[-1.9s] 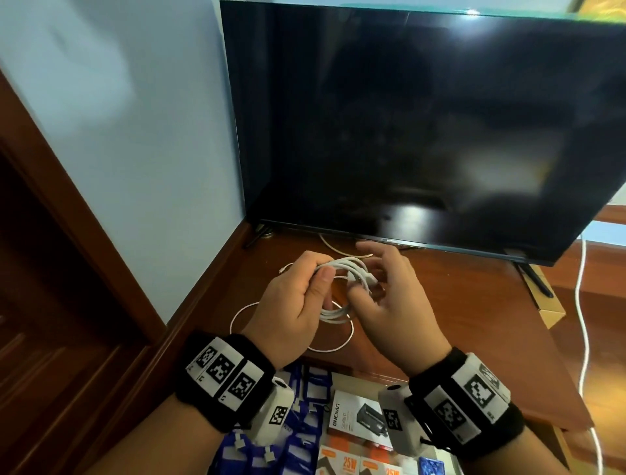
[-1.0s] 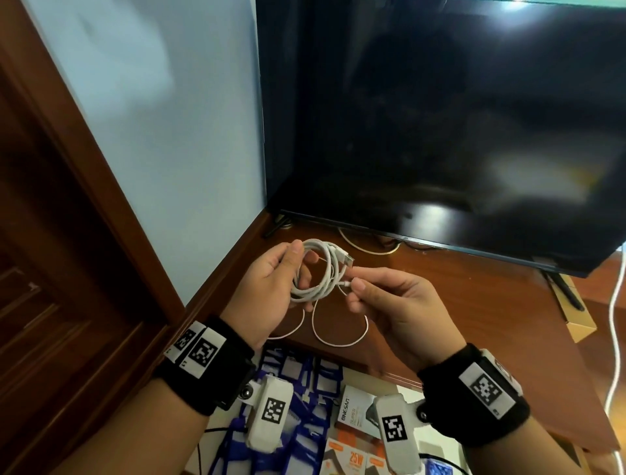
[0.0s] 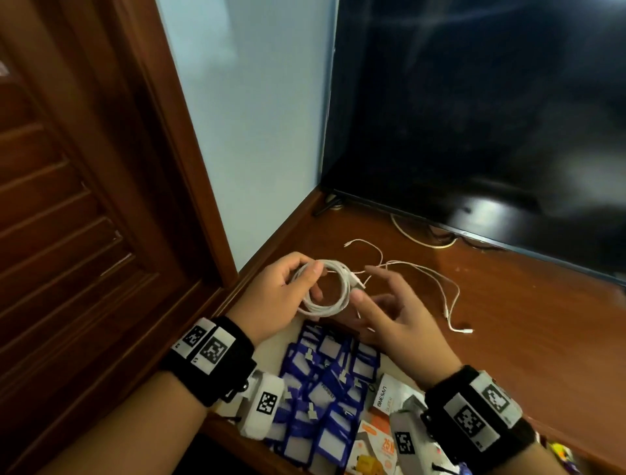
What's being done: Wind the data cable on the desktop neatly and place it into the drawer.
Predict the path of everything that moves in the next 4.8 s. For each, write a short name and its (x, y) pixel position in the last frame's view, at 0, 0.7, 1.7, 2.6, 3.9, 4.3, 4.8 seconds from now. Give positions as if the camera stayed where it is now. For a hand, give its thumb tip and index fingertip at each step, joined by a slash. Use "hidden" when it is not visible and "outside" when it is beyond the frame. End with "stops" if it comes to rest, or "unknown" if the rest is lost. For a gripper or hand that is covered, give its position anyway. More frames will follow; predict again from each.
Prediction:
white data cable: (326, 287) (262, 377) (270, 393) (270, 393) (433, 117) (494, 183) (503, 125)
left hand: (319, 262)/(326, 273) (248, 356)/(246, 350) (274, 302)/(279, 295) (295, 310)/(289, 308) (339, 90)/(355, 106) (465, 170)/(488, 129) (485, 126)/(488, 158)
right hand: (357, 295)/(364, 265) (271, 366)/(267, 362) (276, 346)/(278, 339) (341, 332)/(343, 295) (567, 140)/(565, 176) outside/(605, 139) outside

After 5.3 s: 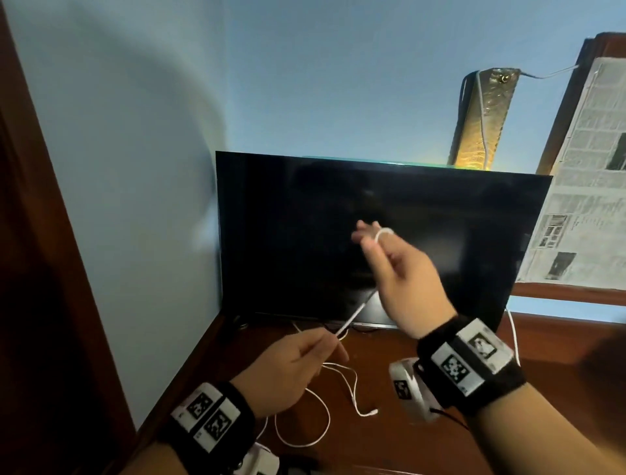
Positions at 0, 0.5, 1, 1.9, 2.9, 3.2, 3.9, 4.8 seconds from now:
white data cable: (356, 313) (341, 279) (338, 340) (312, 335) (324, 364) (376, 288) (326, 358) (336, 380)
left hand: (334, 337)/(342, 363) (317, 290)/(298, 339) (324, 303)/(291, 346) (300, 285)/(277, 321) (304, 296)/(279, 333) (315, 343)/(300, 383) (300, 297)/(277, 335) (323, 346)/(306, 366)
right hand: (367, 242)/(351, 247) (390, 238)/(375, 279) (346, 319)/(351, 354) (319, 317)/(321, 364) (324, 333)/(324, 380) (393, 258)/(383, 278) (329, 327)/(332, 376) (335, 349)/(333, 394)

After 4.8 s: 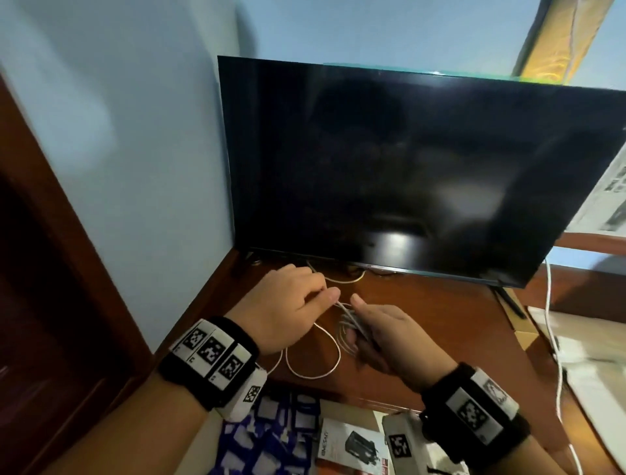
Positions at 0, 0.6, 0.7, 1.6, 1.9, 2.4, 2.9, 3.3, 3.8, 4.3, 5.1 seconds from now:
white data cable: (350, 325) (351, 307) (351, 308) (338, 317) (331, 318) (327, 319) (317, 325) (317, 323) (321, 322) (309, 314) (317, 312)
left hand: (338, 289)/(317, 310) (325, 294)/(339, 298) (323, 302)/(337, 300) (307, 317)/(317, 306) (303, 315)/(307, 304) (319, 317)/(307, 302) (314, 323)/(310, 309) (312, 312)/(306, 310) (314, 321)/(318, 316) (296, 304)/(306, 301) (302, 303)/(304, 272)
right hand: (352, 294)/(347, 341) (370, 269)/(364, 300) (373, 272)/(366, 301) (366, 293)/(357, 325) (356, 303)/(351, 332) (349, 302)/(343, 331) (336, 313)/(330, 338) (334, 310)/(326, 331) (345, 303)/(326, 322) (337, 305)/(316, 315) (344, 313)/(329, 310)

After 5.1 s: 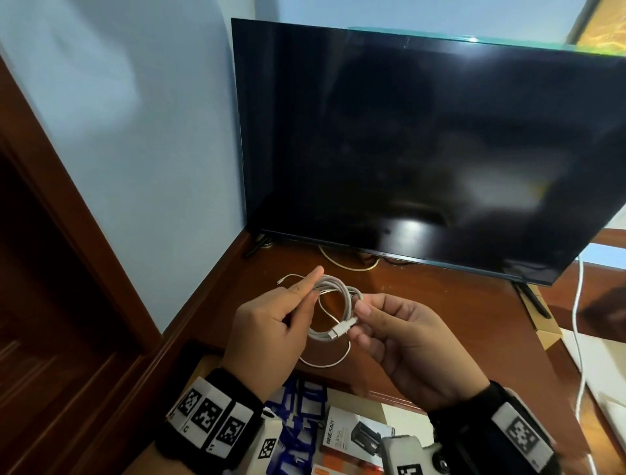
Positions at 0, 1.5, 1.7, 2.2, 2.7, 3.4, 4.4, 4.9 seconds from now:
white data cable: (331, 308) (333, 319) (318, 309) (306, 296) (285, 324) (210, 354) (182, 430) (163, 468)
left hand: (315, 296)/(318, 263) (308, 293)/(325, 278) (290, 282)/(309, 270) (283, 275)/(292, 260) (292, 292)/(301, 310) (228, 324)/(233, 336) (132, 420)/(149, 418) (135, 423)/(149, 424)
right hand: (361, 312)/(344, 307) (328, 320)/(324, 305) (329, 317)/(317, 307) (322, 318)/(314, 307) (308, 337)/(306, 343) (255, 378)/(245, 363) (210, 430)/(213, 439) (187, 451)/(186, 457)

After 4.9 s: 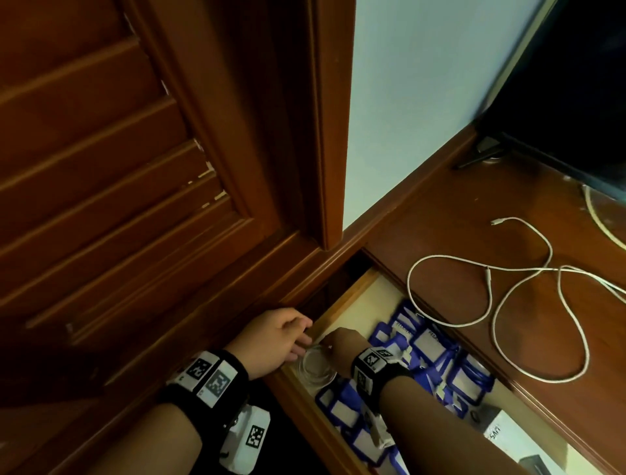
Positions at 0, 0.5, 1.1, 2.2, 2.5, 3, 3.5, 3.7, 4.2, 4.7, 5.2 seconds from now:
white data cable: (494, 267) (494, 267) (494, 267) hidden hidden hidden hidden hidden hidden outside hidden
left hand: (303, 317)/(313, 323) (319, 306)/(329, 312) (428, 318)/(445, 305) unknown
right hand: (330, 349)/(326, 351) (352, 332)/(350, 325) (517, 375)/(515, 339) unknown

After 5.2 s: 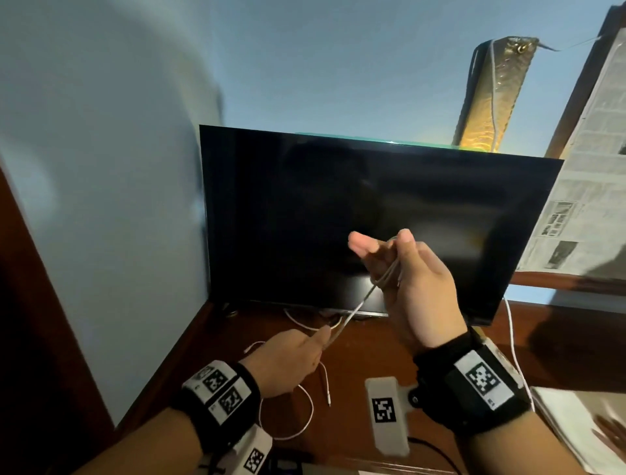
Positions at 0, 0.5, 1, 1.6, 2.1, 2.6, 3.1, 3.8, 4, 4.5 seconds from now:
white data cable: (377, 284) (327, 327) (337, 319) (308, 348) (304, 357) (303, 349) (305, 356) (295, 354) (291, 348) (292, 348)
left hand: (332, 326)/(309, 365) (320, 270)/(292, 307) (321, 318)/(331, 321) (310, 329)/(297, 323) (298, 351)/(301, 362) (288, 352)/(299, 353) (275, 354)/(285, 362) (285, 330)/(282, 350) (278, 319)/(275, 343) (282, 320)/(269, 338)
right hand: (403, 231)/(384, 244) (332, 302)/(319, 347) (359, 290)/(351, 316) (324, 315)/(314, 343) (323, 329)/(315, 356) (325, 323)/(316, 347) (323, 333)/(311, 358) (312, 358)/(307, 358) (323, 355)/(305, 345) (335, 356)/(315, 352)

